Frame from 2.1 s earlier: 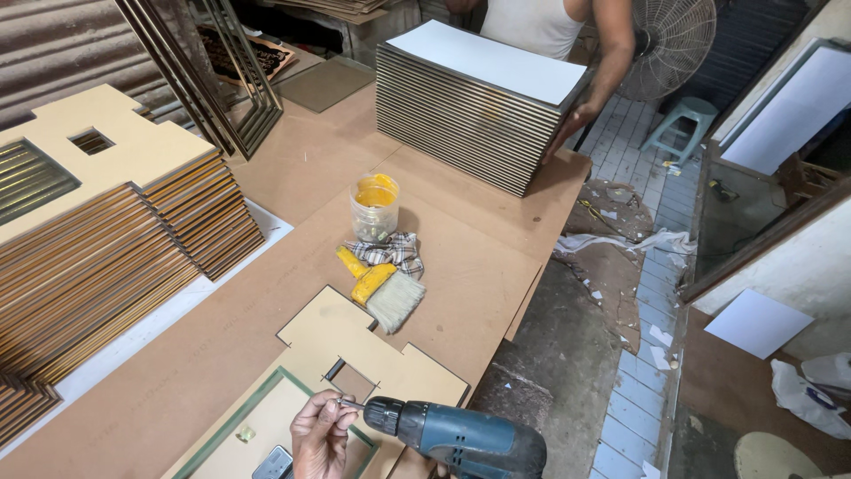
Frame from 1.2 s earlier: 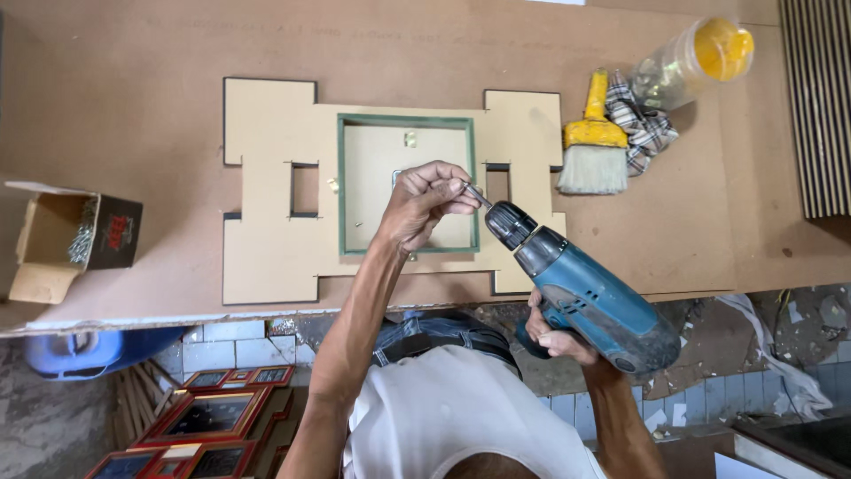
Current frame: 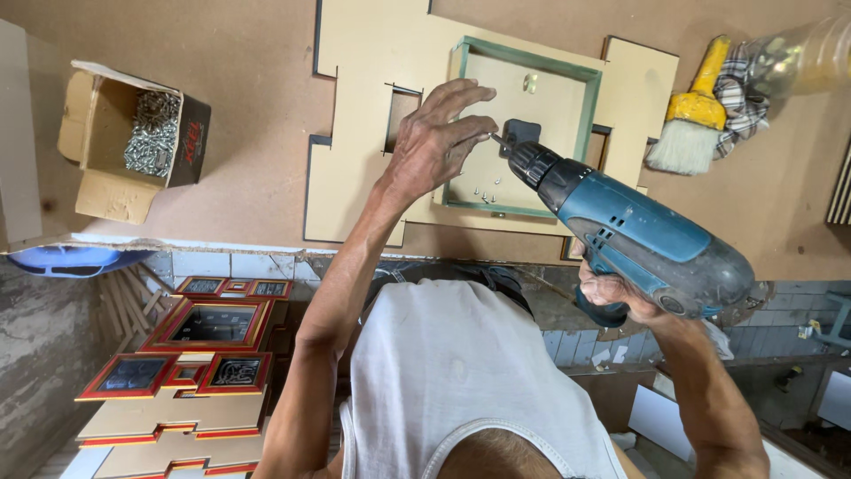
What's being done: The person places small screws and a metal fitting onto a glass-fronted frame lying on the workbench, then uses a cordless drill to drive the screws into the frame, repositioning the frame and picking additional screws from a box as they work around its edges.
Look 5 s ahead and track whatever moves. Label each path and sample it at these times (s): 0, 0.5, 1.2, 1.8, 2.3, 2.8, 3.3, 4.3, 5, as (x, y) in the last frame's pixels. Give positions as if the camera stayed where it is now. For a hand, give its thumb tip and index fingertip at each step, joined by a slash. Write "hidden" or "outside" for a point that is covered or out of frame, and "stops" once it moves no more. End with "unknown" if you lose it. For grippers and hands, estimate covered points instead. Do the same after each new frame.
blue cordless drill: (636, 233) (611, 220) (594, 202) (571, 183) (547, 166) (543, 162) (547, 164) (539, 152) (533, 142)
small silver screw: (491, 133) (475, 133) (462, 132) (451, 132) (443, 129) (441, 127) (447, 129) (437, 124) (441, 124)
left hand: (482, 139)/(492, 127) (430, 135)/(437, 123) (453, 152)/(440, 140) (480, 182)/(442, 142) (471, 187)/(443, 140) stops
right hand: (589, 291)/(580, 249) (567, 278)/(560, 239) (552, 261)/(550, 225) (542, 237)/(541, 201) (524, 224)/(523, 198) (519, 220)/(520, 195) (528, 218)/(526, 194) (522, 206)/(518, 185) (532, 195)/(541, 194)

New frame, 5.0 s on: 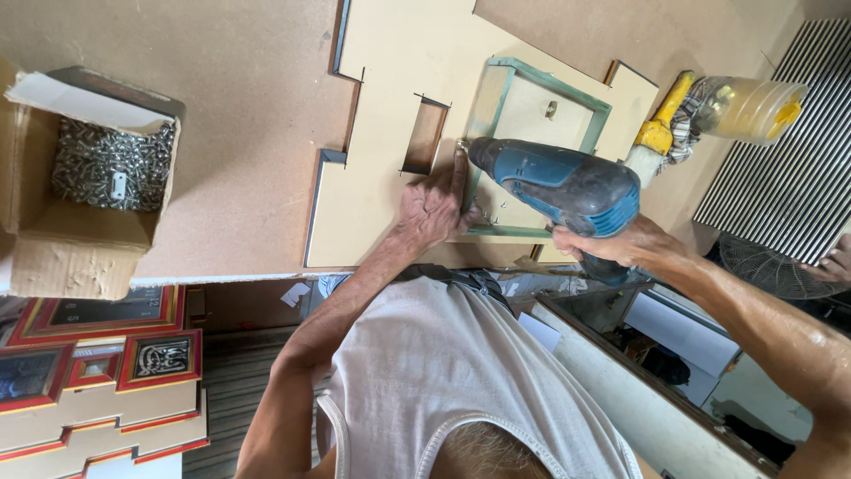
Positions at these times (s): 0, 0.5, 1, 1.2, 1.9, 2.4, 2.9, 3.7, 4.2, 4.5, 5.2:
blue cordless drill: (558, 186) (561, 177) (554, 178) (560, 173) (640, 272) (680, 277) (674, 340) (643, 272) (634, 283) (636, 282) (656, 274)
small silver screw: hidden hidden hidden hidden hidden hidden hidden (582, 204) (591, 214) (587, 216) (598, 224)
left hand: (474, 205)/(457, 148) (478, 205)/(458, 150) (478, 208)/(455, 153) (477, 205)/(457, 149) (486, 210)/(490, 204) (452, 194)/(454, 198) (475, 193)/(477, 196) (575, 205)/(575, 198) (588, 213)/(590, 211) (585, 215)/(587, 213) (594, 226)/(602, 220)
right hand: (552, 239)/(558, 238) (551, 234)/(551, 225) (546, 234)/(551, 231) (551, 235)/(539, 217) (589, 297)/(595, 263) (636, 285)/(650, 263) (658, 312)/(685, 304) (628, 292)/(612, 272) (602, 308)/(602, 285) (604, 305)/(604, 285) (638, 309)/(619, 282)

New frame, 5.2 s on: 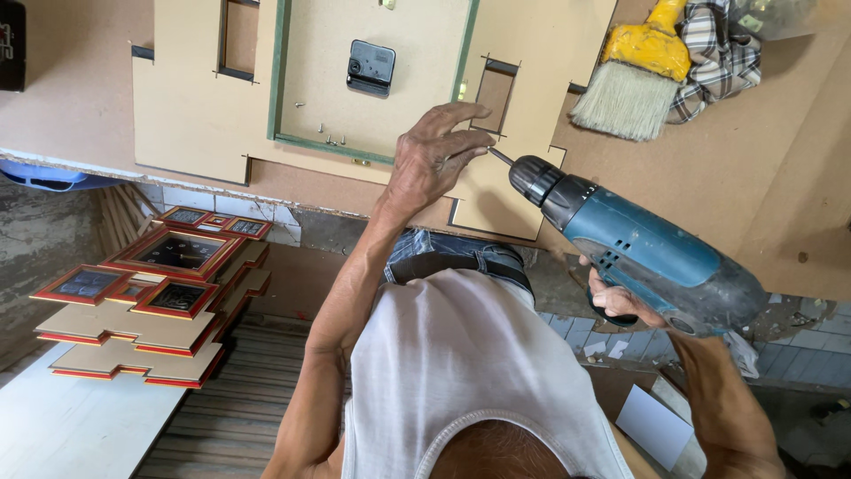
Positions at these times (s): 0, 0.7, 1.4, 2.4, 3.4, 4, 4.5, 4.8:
blue cordless drill: (641, 250) (639, 162) (606, 117) (597, 122) (579, 101) (574, 106) (578, 115) (626, 158)
small silver screw: (488, 148) (483, 101) (470, 86) (474, 93) (470, 90) hidden hidden hidden
left hand: (485, 152)/(492, 139) (475, 129)/(452, 78) (490, 164)/(460, 98) (475, 152)/(457, 100) (464, 145)/(457, 107) (468, 145)/(460, 130) (466, 138)/(460, 113) (478, 143)/(466, 112)
right hand: (602, 305)/(583, 263) (601, 226)/(588, 191) (579, 180)/(566, 155) (579, 184)/(565, 158) (571, 161)/(572, 151) (567, 160)/(574, 156) (569, 174)/(565, 162) (586, 216)/(578, 183)

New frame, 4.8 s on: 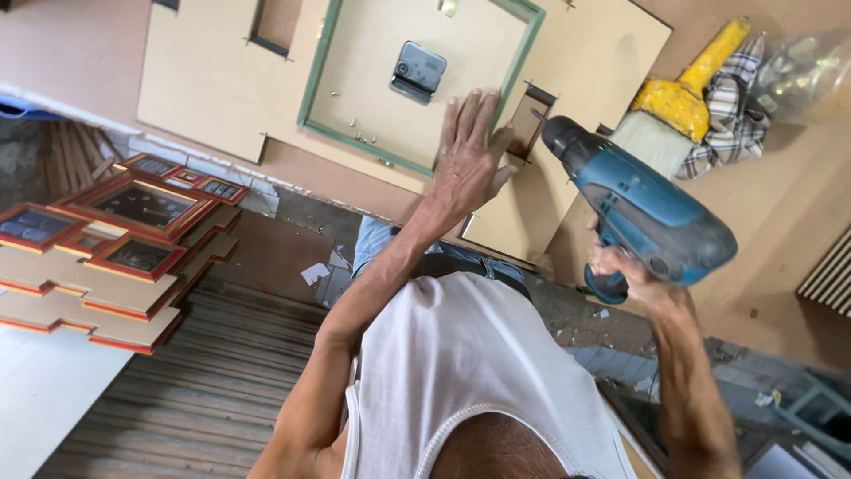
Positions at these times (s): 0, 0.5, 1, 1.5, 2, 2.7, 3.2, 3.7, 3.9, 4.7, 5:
blue cordless drill: (642, 210) (630, 253) (642, 308) (634, 318) (635, 298) (664, 233) (626, 207) (592, 184) (583, 182) (571, 176) (570, 176)
small silver screw: hidden hidden (451, 127) (533, 173) (534, 165) (531, 134) (509, 125) (490, 117) (483, 118) (473, 117) (472, 117)
left hand: (502, 164)/(496, 132) (327, 95)/(335, 105) (438, 126)/(442, 116) (525, 167)/(534, 164) (529, 163)/(535, 160) (528, 135)/(534, 128) (503, 139)/(509, 100) (477, 124)/(475, 61) (460, 122)/(472, 63) (449, 130)/(460, 70) (446, 130)/(457, 72)
right hand: (595, 256)/(592, 223) (581, 289)/(582, 252) (582, 332)/(585, 290) (577, 354)/(573, 308) (580, 339)/(574, 294) (624, 285)/(600, 250) (600, 260)/(575, 230) (579, 232)/(551, 211) (572, 228)/(545, 208) (565, 222)/(533, 204) (564, 222)/(534, 205)

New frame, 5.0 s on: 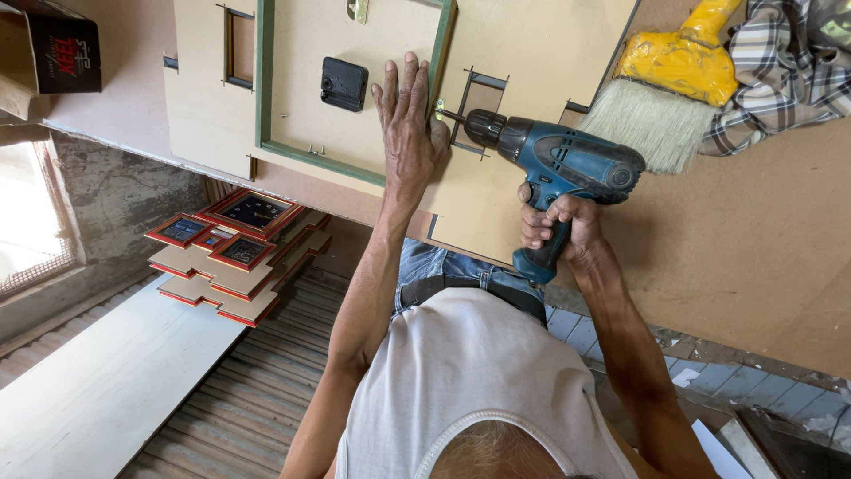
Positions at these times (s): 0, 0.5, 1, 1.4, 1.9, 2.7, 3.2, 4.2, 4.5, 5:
blue cordless drill: (568, 161) (567, 160) (569, 160) (570, 157) (569, 156) (633, 212) (610, 302) (568, 404) (586, 387) (561, 444)
beige clock frame with green square rim: (344, 84) (344, 84) (344, 84) (344, 84) (344, 84) (344, 84) (344, 84) (339, 81) (339, 52) (372, 61)
left hand: (426, 127)/(421, 66) (428, 129)/(423, 66) (429, 132)/(423, 70) (430, 133)/(425, 71) (432, 133)/(425, 71) (456, 106)/(438, 47) (314, 112)/(321, 111) (320, 195)/(273, 127) (396, 194)/(351, 151) (418, 130)/(412, 100)
right hand: (561, 216)/(527, 198) (561, 215)/(527, 198) (564, 214)/(540, 203) (567, 214)/(545, 202) (564, 215)/(541, 202) (587, 269)/(570, 229) (539, 325)/(546, 279) (498, 391)/(515, 350) (514, 387)/(527, 351) (494, 423)/(517, 391)

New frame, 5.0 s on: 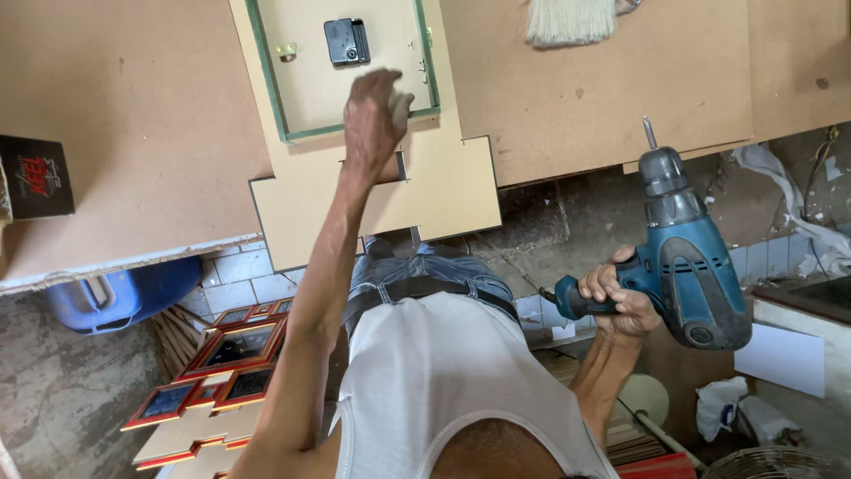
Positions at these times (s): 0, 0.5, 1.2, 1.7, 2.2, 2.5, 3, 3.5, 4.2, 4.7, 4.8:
blue cordless drill: (689, 259) (650, 295) (575, 310) (507, 324) (493, 335) (469, 327) (445, 323) (433, 326) (417, 340) (406, 342) (405, 345)
small silver screw: hidden hidden hidden (397, 183) (408, 209) (397, 197) (389, 183) (399, 188) (386, 190) (360, 206) (369, 205)
left hand: (411, 102)/(397, 77) (432, 82)/(437, 72) (348, 84)/(357, 78) (385, 180)/(393, 174) (398, 205)/(411, 205) (386, 193)/(400, 193) (378, 178)/(392, 182) (394, 180)/(405, 183) (381, 185)/(391, 186) (356, 200)/(365, 200) (354, 205)/(362, 203)
right hand: (622, 296)/(619, 257) (577, 321)/(581, 282) (508, 333)/(515, 292) (459, 363)/(460, 320) (447, 377)/(449, 333) (422, 365)/(428, 322) (391, 353)/(401, 313) (382, 351)/(394, 307) (368, 365)/(380, 328) (356, 363)/(370, 328) (354, 365)/(372, 333)

